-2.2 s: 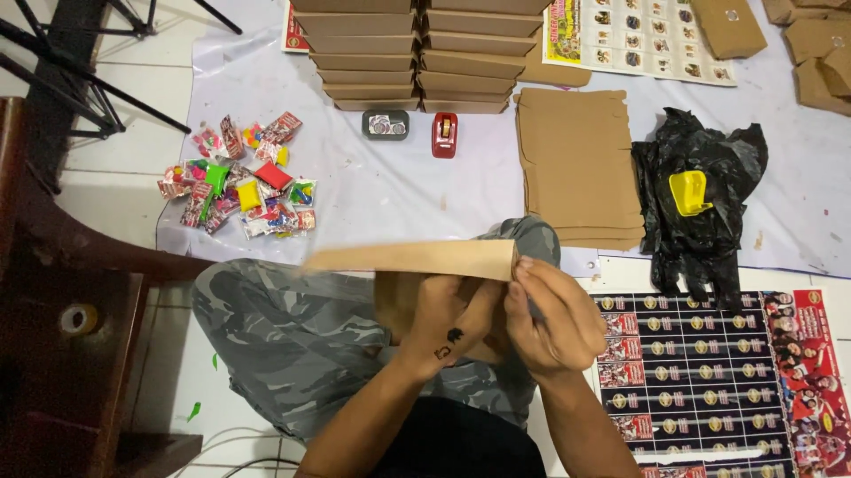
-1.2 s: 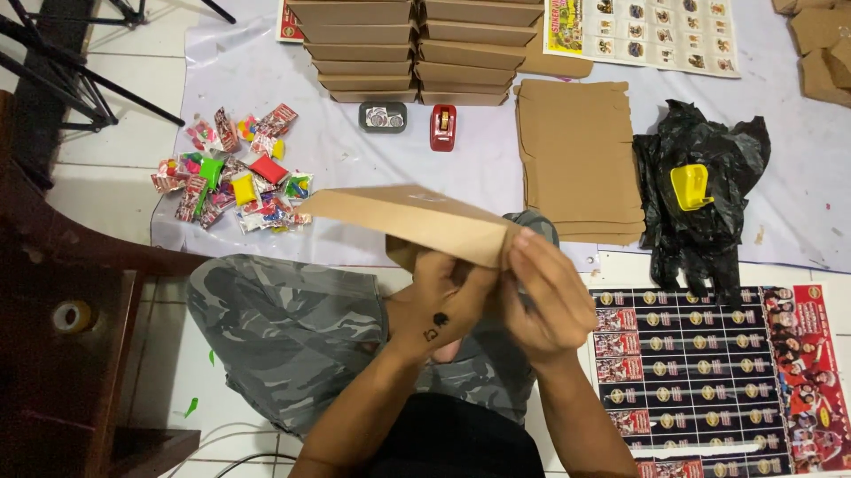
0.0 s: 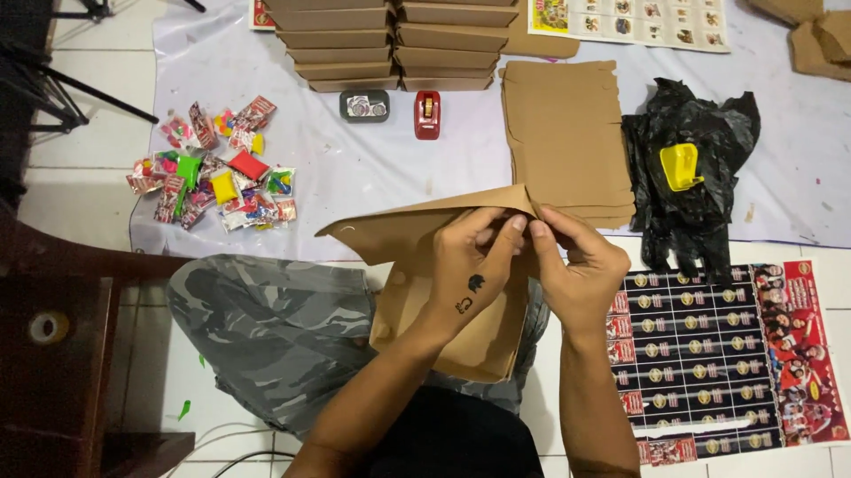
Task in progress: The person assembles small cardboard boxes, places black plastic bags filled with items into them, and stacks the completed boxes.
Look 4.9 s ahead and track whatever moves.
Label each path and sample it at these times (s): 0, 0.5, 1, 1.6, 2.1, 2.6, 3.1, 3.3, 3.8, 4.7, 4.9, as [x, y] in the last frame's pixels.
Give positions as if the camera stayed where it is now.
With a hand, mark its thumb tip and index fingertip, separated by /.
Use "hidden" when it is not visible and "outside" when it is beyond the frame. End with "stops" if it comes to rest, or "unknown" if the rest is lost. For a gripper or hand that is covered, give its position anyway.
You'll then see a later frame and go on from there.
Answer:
brown cardboard box: [425, 272] [420, 272] [421, 250] [422, 282] [511, 265] [500, 277] [499, 268] [478, 235] [489, 220] stops
left hand: [519, 218]/[521, 208] [518, 220]/[516, 221] [508, 223]/[511, 244] [512, 225]/[532, 230] [473, 269]/[484, 244] [439, 251]/[409, 189] [449, 240]/[461, 217] [441, 232]/[455, 211] [463, 234]/[463, 223] [481, 239]/[474, 234] [473, 244]/[472, 233]
right hand: [535, 226]/[542, 211] [536, 221]/[532, 217] [517, 237]/[511, 223] [536, 232]/[539, 229] [610, 204]/[610, 175] [628, 195]/[624, 170] [607, 190]/[619, 196] [573, 221]/[590, 200] [511, 219]/[514, 212] [491, 229]/[492, 243] [495, 229]/[494, 241]

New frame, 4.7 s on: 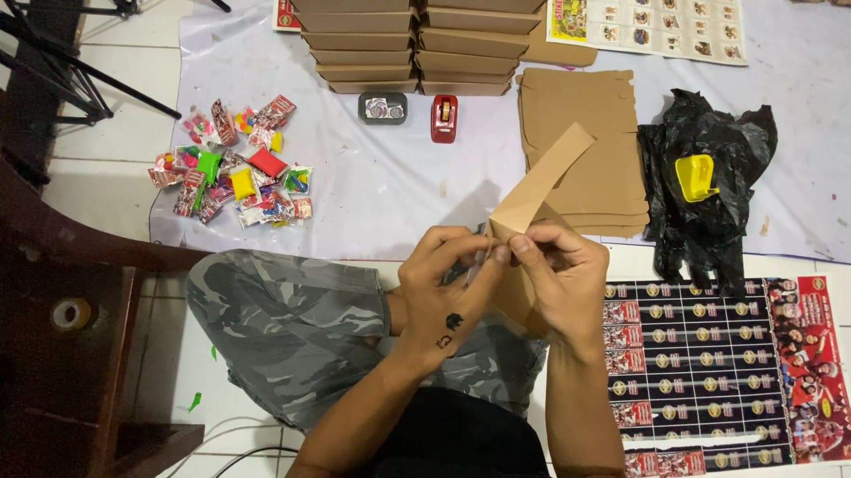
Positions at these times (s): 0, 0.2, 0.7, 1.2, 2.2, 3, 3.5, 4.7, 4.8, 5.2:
brown cardboard box: [521, 226] [516, 226] [515, 212] [522, 218] [531, 235] [541, 235] [537, 233] [499, 226] [486, 203] [489, 197]
left hand: [503, 245]/[496, 240] [495, 249]/[495, 239] [501, 246]/[494, 237] [501, 240]/[493, 229] [523, 288]/[507, 266] [527, 290]/[512, 270] [526, 301]/[521, 289] [499, 251]/[473, 220] [504, 253]/[480, 227] [506, 254]/[483, 238]
right hand: [511, 236]/[511, 249] [515, 236]/[513, 248] [517, 234]/[513, 239] [516, 234]/[511, 232] [520, 279]/[528, 268] [519, 273]/[529, 278] [526, 283]/[525, 291] [507, 250]/[500, 257] [505, 242]/[500, 259] [497, 244]/[496, 258]

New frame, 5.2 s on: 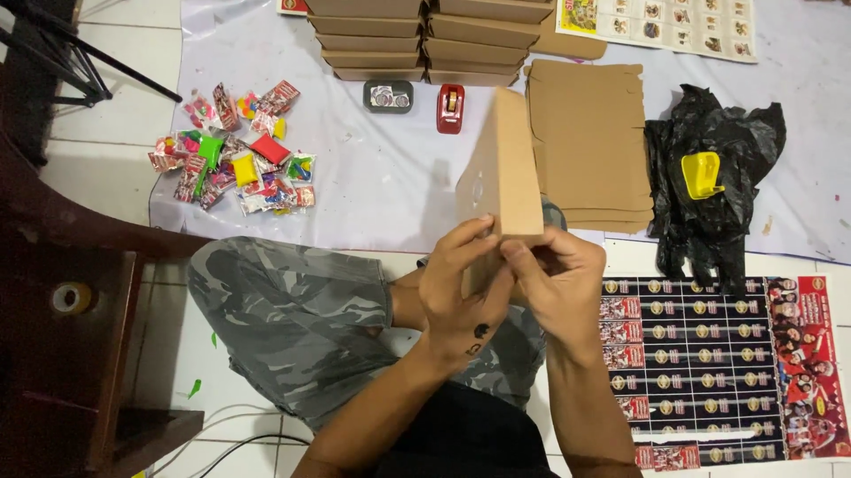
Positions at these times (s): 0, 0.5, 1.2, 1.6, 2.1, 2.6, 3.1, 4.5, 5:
brown cardboard box: [499, 193] [514, 219] [460, 187] [390, 180] [420, 157] stops
small yellow plastic container: [701, 174] [701, 174] [701, 174] [701, 174] [701, 174] [699, 166] [687, 183] [589, 157] [589, 157]
left hand: [516, 251]/[494, 234] [519, 266]/[476, 228] [406, 235]/[401, 228] [332, 174]/[329, 166] [354, 165]/[339, 155] [341, 147]/[345, 148] [378, 155]/[382, 156] [401, 167]/[405, 169] [408, 171]/[413, 167]
right hand: [506, 241]/[505, 254] [478, 232]/[489, 259] [363, 227]/[381, 203] [531, 218]/[539, 196] [634, 250]/[649, 239] [695, 189]/[718, 181] [674, 202]/[697, 199] [653, 153]/[671, 149] [704, 157]/[705, 161]

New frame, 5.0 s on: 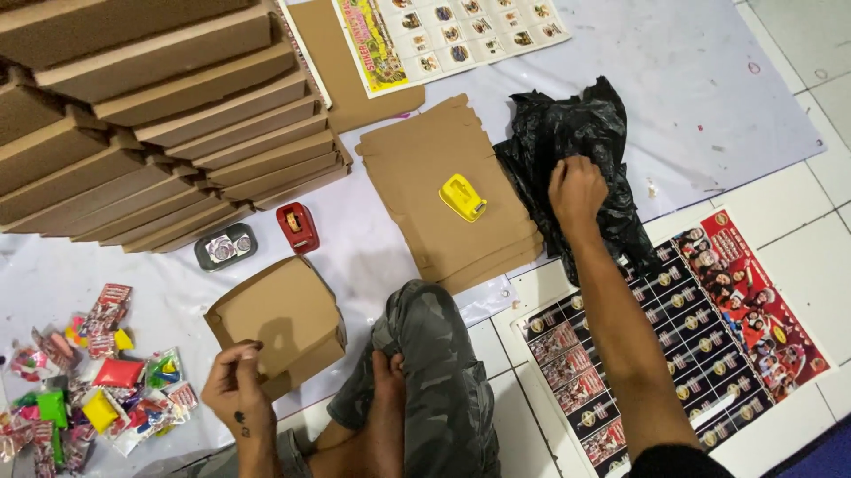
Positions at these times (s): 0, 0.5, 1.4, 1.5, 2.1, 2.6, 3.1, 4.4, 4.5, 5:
small yellow plastic container: [463, 198] [463, 198] [549, 141] [568, 153] [570, 179] stops
black plastic bag: [574, 149] [345, 311] [312, 343] [312, 342] [344, 319] [289, 384] [267, 392] [274, 406] [247, 424] [297, 387]
left hand: [252, 357]/[257, 347] [330, 322]/[337, 310] [293, 363]/[288, 350] [293, 363]/[284, 350] [322, 340]/[325, 347] [181, 412]/[213, 423] [121, 435]/[152, 457] outside/[188, 458] outside/[164, 469] [93, 371]/[85, 370]
right hand: [559, 169]/[562, 172] [393, 307]/[401, 303] [535, 158]/[562, 141] [555, 164]/[581, 147] [470, 211]/[474, 181] [353, 317]/[344, 300] [348, 352]/[360, 315] [362, 378]/[362, 334] [342, 396]/[328, 342] [336, 393]/[294, 338]

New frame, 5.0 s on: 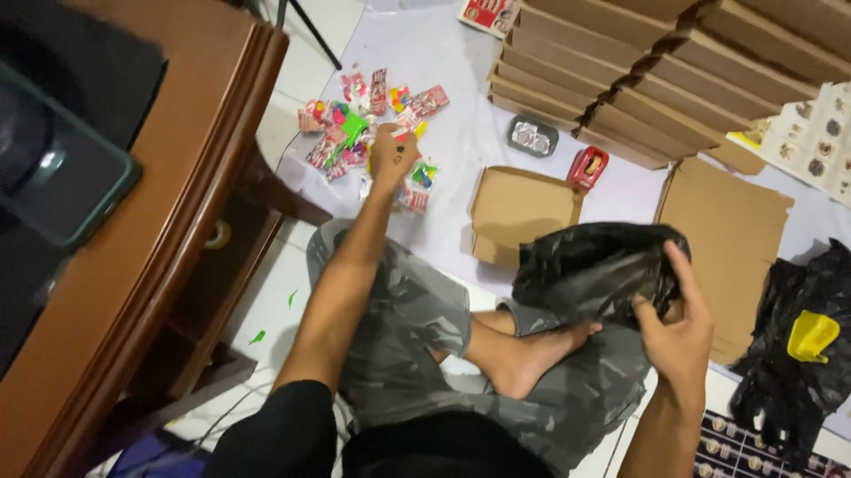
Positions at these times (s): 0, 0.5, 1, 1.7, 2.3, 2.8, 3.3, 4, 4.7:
black plastic bag: [596, 272] [601, 261] [591, 250] [603, 270] [633, 329] [725, 257] [636, 280] [619, 278] [596, 306]
red packet: [404, 137] [400, 139] [497, 150] [600, 254] hidden hidden hidden hidden hidden
left hand: [412, 134]/[397, 128] [403, 141]/[381, 137] [500, 148]/[490, 147] [583, 264]/[567, 255] [573, 309]/[604, 308] [579, 241]/[638, 233] [685, 247]/[660, 228] [644, 269]/[602, 173] [584, 274]/[624, 259]
right hand: [642, 302]/[668, 246] [646, 288]/[673, 239] [627, 256]/[631, 188] [663, 332]/[682, 258] [725, 326]/[722, 296] [843, 281]/outside [717, 234]/[685, 222] [623, 258]/[633, 240] [650, 283]/[615, 283]

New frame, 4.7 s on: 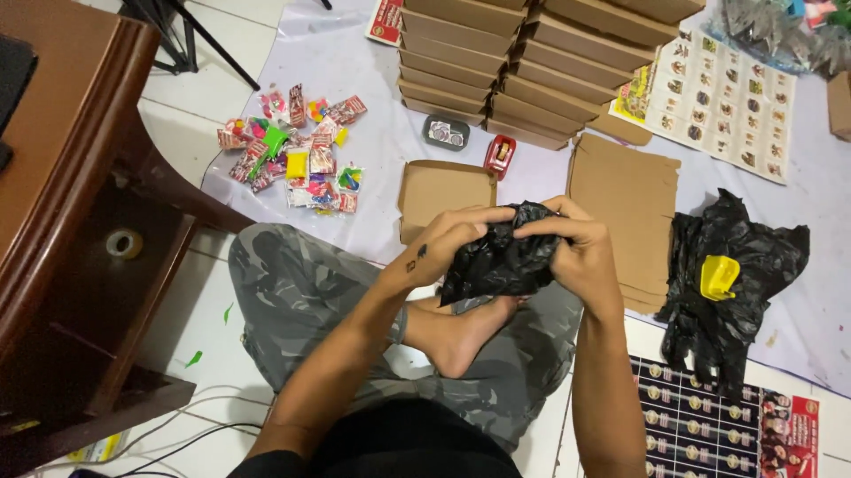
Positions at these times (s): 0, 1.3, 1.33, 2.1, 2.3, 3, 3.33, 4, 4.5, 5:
brown cardboard box: [443, 193] [443, 193] [443, 193] [443, 193] [443, 193] [443, 193] [443, 193] [492, 216] [551, 188] [564, 198]
black plastic bag: [503, 256] [518, 227] [516, 230] [528, 212] [527, 212] [499, 210] [554, 206] [536, 198] [481, 217] [492, 216]
left hand: [484, 227]/[517, 210] [478, 204]/[503, 181] [476, 203]/[502, 163] [474, 179]/[495, 173] [484, 180]/[492, 158] [489, 189]/[510, 180] [407, 200]/[389, 203] [460, 265]/[457, 243] [479, 247]/[490, 229] [482, 260]/[490, 225]
right hand: [547, 230]/[514, 232] [561, 229]/[543, 216] [555, 225]/[541, 214] [598, 221]/[578, 204] [584, 212]/[586, 198] [511, 213]/[501, 186] [572, 192]/[566, 214] [562, 202]/[550, 189] [488, 254]/[484, 211] [505, 250]/[501, 246]

